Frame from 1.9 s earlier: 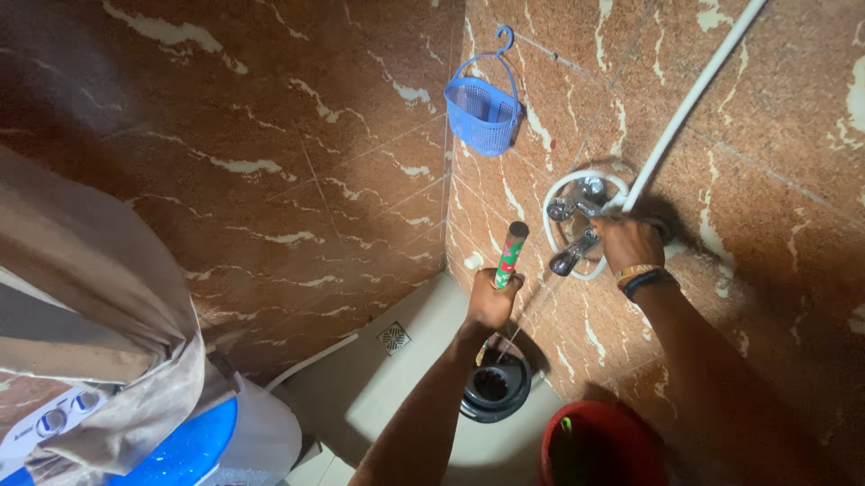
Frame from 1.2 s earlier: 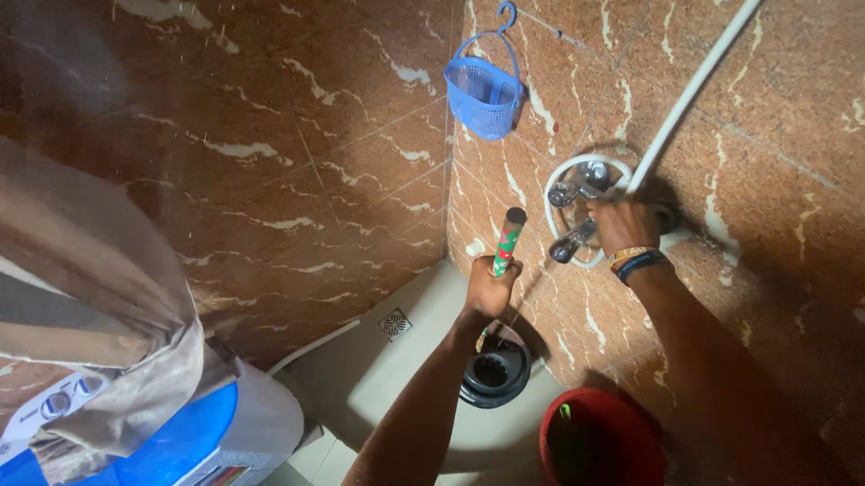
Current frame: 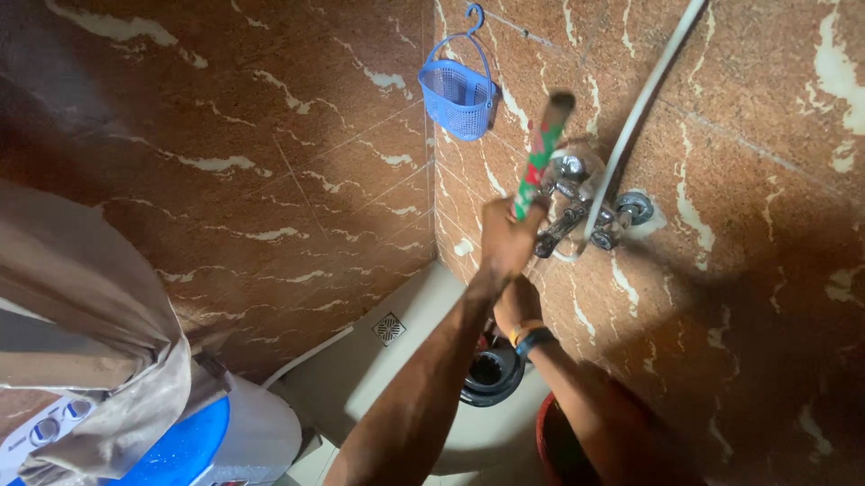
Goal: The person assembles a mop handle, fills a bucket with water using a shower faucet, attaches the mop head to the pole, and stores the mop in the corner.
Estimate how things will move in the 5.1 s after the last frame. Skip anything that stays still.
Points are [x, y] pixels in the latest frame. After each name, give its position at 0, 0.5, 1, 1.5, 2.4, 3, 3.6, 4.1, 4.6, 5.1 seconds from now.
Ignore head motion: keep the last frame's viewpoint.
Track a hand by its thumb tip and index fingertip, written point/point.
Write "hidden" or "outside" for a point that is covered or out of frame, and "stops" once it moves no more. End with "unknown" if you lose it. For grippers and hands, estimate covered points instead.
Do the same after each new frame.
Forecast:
mop with green floral handle: [508, 250] [507, 267] [508, 246] [490, 254] [473, 266] [487, 290] [475, 297] [474, 298] [465, 296] [464, 297]
chrome faucet knob: [604, 236] [604, 236] [604, 236] [604, 236] [604, 236] [604, 236] [604, 236] [604, 236] [604, 236] [605, 269]
chrome faucet knob: [540, 194] [540, 194] [540, 194] [540, 194] [540, 194] [540, 194] [566, 226] [563, 225] [552, 230] [552, 230]
left hand: [542, 207]/[537, 228] [541, 234]/[535, 248] [542, 193]/[536, 212] [519, 201]/[513, 192] [498, 240]/[491, 254] [512, 260]/[506, 279] [495, 283]/[492, 295] [495, 281]/[490, 292] [485, 282]/[480, 296] [484, 282]/[478, 296]
right hand: [495, 285]/[499, 282] [488, 287]/[495, 285] [482, 252]/[486, 232] [486, 266]/[486, 262] [476, 283]/[481, 289] [540, 229]/[546, 222] [562, 203]/[555, 213] [575, 208]/[551, 210] [547, 233]/[545, 228] [575, 234]/[571, 234]

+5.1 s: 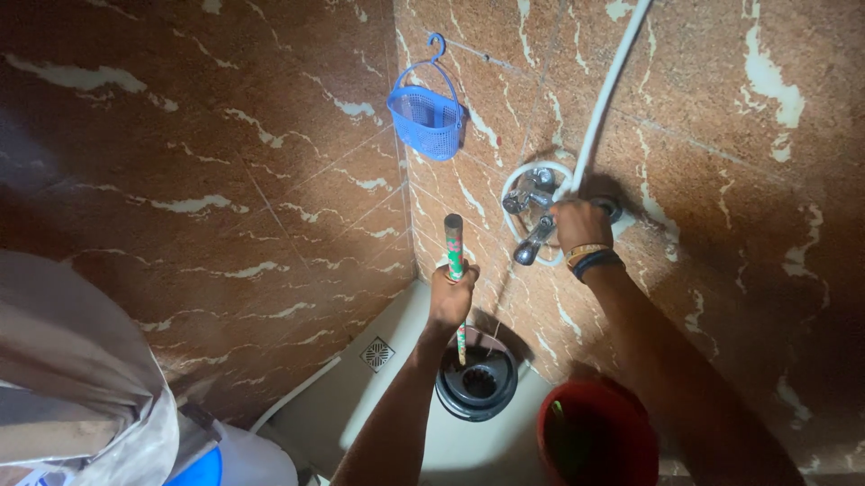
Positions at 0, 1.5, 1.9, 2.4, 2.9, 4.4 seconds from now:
mop with green floral handle: [457, 288] [489, 238] [496, 224] [475, 201] [476, 177] [480, 177]
chrome faucet knob: [581, 227] [591, 258] stops
left hand: [475, 270]/[471, 285] [520, 191]/[519, 199] [532, 150]/[529, 149] [498, 119]/[488, 91] [434, 177]/[425, 122] [486, 192]/[483, 166]
right hand: [559, 213]/[556, 213] [488, 270]/[489, 257] [494, 240]/[493, 227] [456, 215]/[458, 207] [466, 130]/[469, 122] [475, 85]/[475, 91]

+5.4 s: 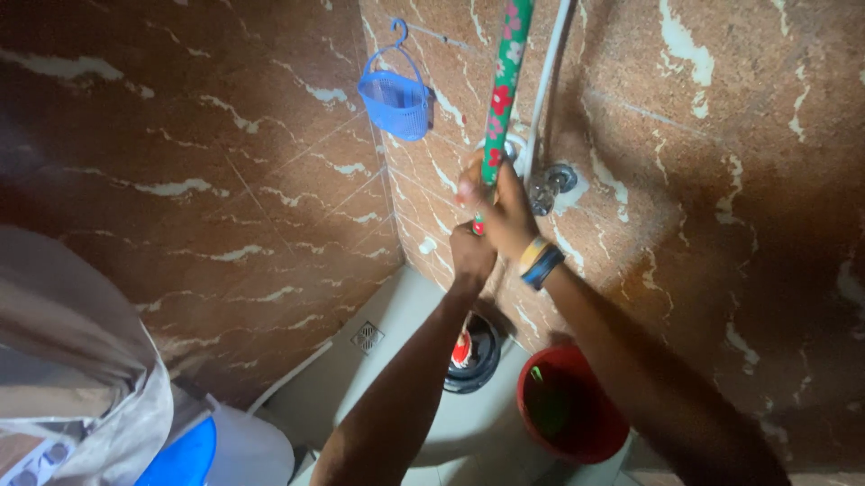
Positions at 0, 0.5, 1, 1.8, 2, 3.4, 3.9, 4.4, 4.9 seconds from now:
mop with green floral handle: [484, 209] [465, 214] [491, 210] [485, 216] [485, 220] [517, 224] [509, 225] [489, 207] [469, 190]
left hand: [495, 222]/[491, 229] [482, 205]/[477, 214] [500, 211]/[491, 208] [505, 217]/[499, 230] [509, 221]/[504, 234] [530, 238]/[529, 234] [525, 238]/[522, 235] [505, 205]/[502, 215] [502, 193]/[503, 198]
right hand: [470, 178]/[470, 155] [442, 184]/[454, 172] [485, 136]/[479, 155] [463, 163]/[470, 177] [466, 152]/[480, 178] [495, 161]/[497, 169] [481, 166]/[488, 166] [456, 151]/[467, 171] [447, 132]/[466, 151]

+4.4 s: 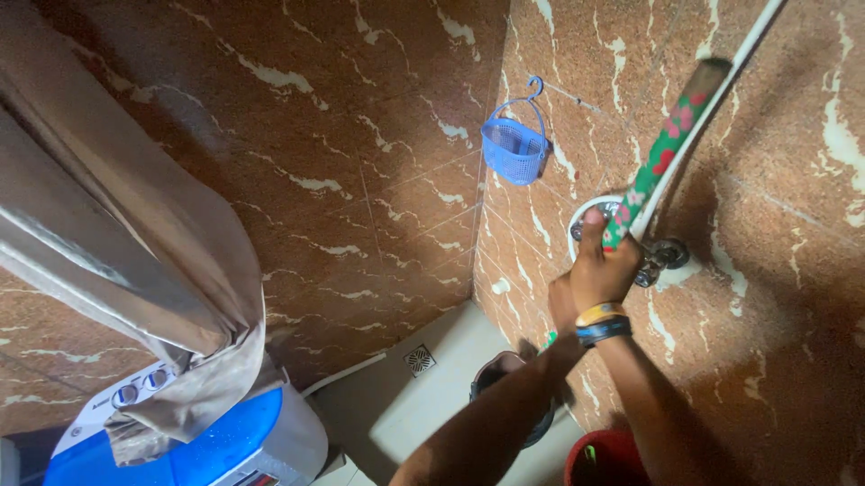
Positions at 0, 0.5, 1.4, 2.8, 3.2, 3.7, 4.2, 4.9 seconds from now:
mop with green floral handle: [591, 277] [580, 255] [576, 250] [591, 266] [591, 268] [586, 269] [568, 279] [571, 257]
left hand: [602, 277]/[593, 285] [609, 266]/[605, 271] [590, 252]/[578, 257] [595, 288]/[583, 284] [593, 293]/[583, 288] [581, 295]/[577, 293] [578, 300]/[561, 302] [618, 227]/[616, 235]
right hand: [585, 215]/[587, 238] [589, 197]/[597, 220] [588, 181]/[583, 218] [602, 206]/[593, 245] [607, 204]/[593, 238] [598, 205]/[588, 244] [582, 271]/[578, 262] [543, 308]/[556, 285]

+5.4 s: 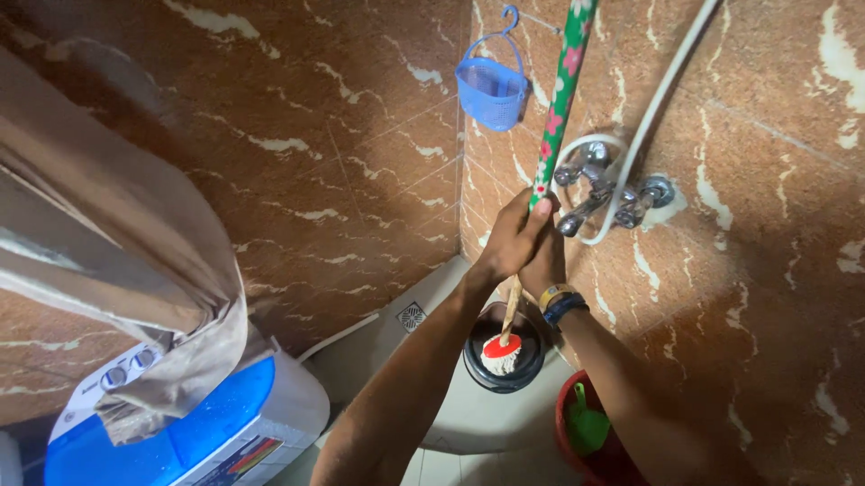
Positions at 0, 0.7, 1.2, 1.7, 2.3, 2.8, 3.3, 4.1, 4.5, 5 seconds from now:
mop with green floral handle: [539, 203] [460, 216] [316, 285] [193, 362] [183, 390] [215, 414] [215, 407] [150, 427] [372, 370] [372, 370]
left hand: [549, 199]/[556, 197] [460, 196]/[475, 215] [267, 307]/[290, 323] [81, 464]/[132, 455] [87, 485]/[105, 476] [139, 466]/[145, 461] [150, 467]/[145, 452] [111, 448]/[67, 442] [225, 362]/[207, 348] [358, 303]/[355, 293]
right hand: [515, 222]/[526, 207] [446, 229]/[452, 204] [277, 337]/[278, 310] [128, 476]/[146, 459] outside/[174, 481] [161, 482]/[167, 465] [180, 463]/[178, 452] [182, 412]/[187, 394] [257, 343]/[256, 327] [384, 296]/[383, 282]

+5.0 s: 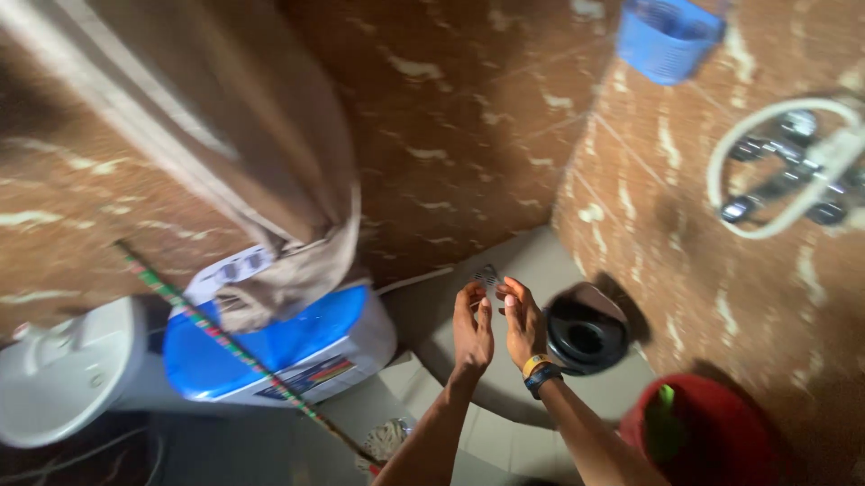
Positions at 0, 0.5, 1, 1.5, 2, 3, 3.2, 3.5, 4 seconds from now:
mop bucket with black wringer: [584, 329] [584, 329] [584, 329] [584, 329] [629, 322] [608, 329] [604, 332] [604, 333] [613, 331]
left hand: [487, 298]/[480, 284] [563, 314]/[560, 297] [586, 342]/[595, 316] [578, 352]/[594, 332] [583, 355]/[597, 337] [590, 363]/[593, 346] [595, 365]/[593, 343] [603, 369]/[592, 348] [604, 367]/[591, 344]
right hand: [510, 296]/[507, 280] [599, 317]/[600, 306] [607, 344]/[620, 327] [602, 366]/[612, 333] [617, 360]/[614, 348] [621, 351]/[613, 349] [615, 347]/[604, 348] [609, 344]/[607, 348] [627, 345]/[605, 344]

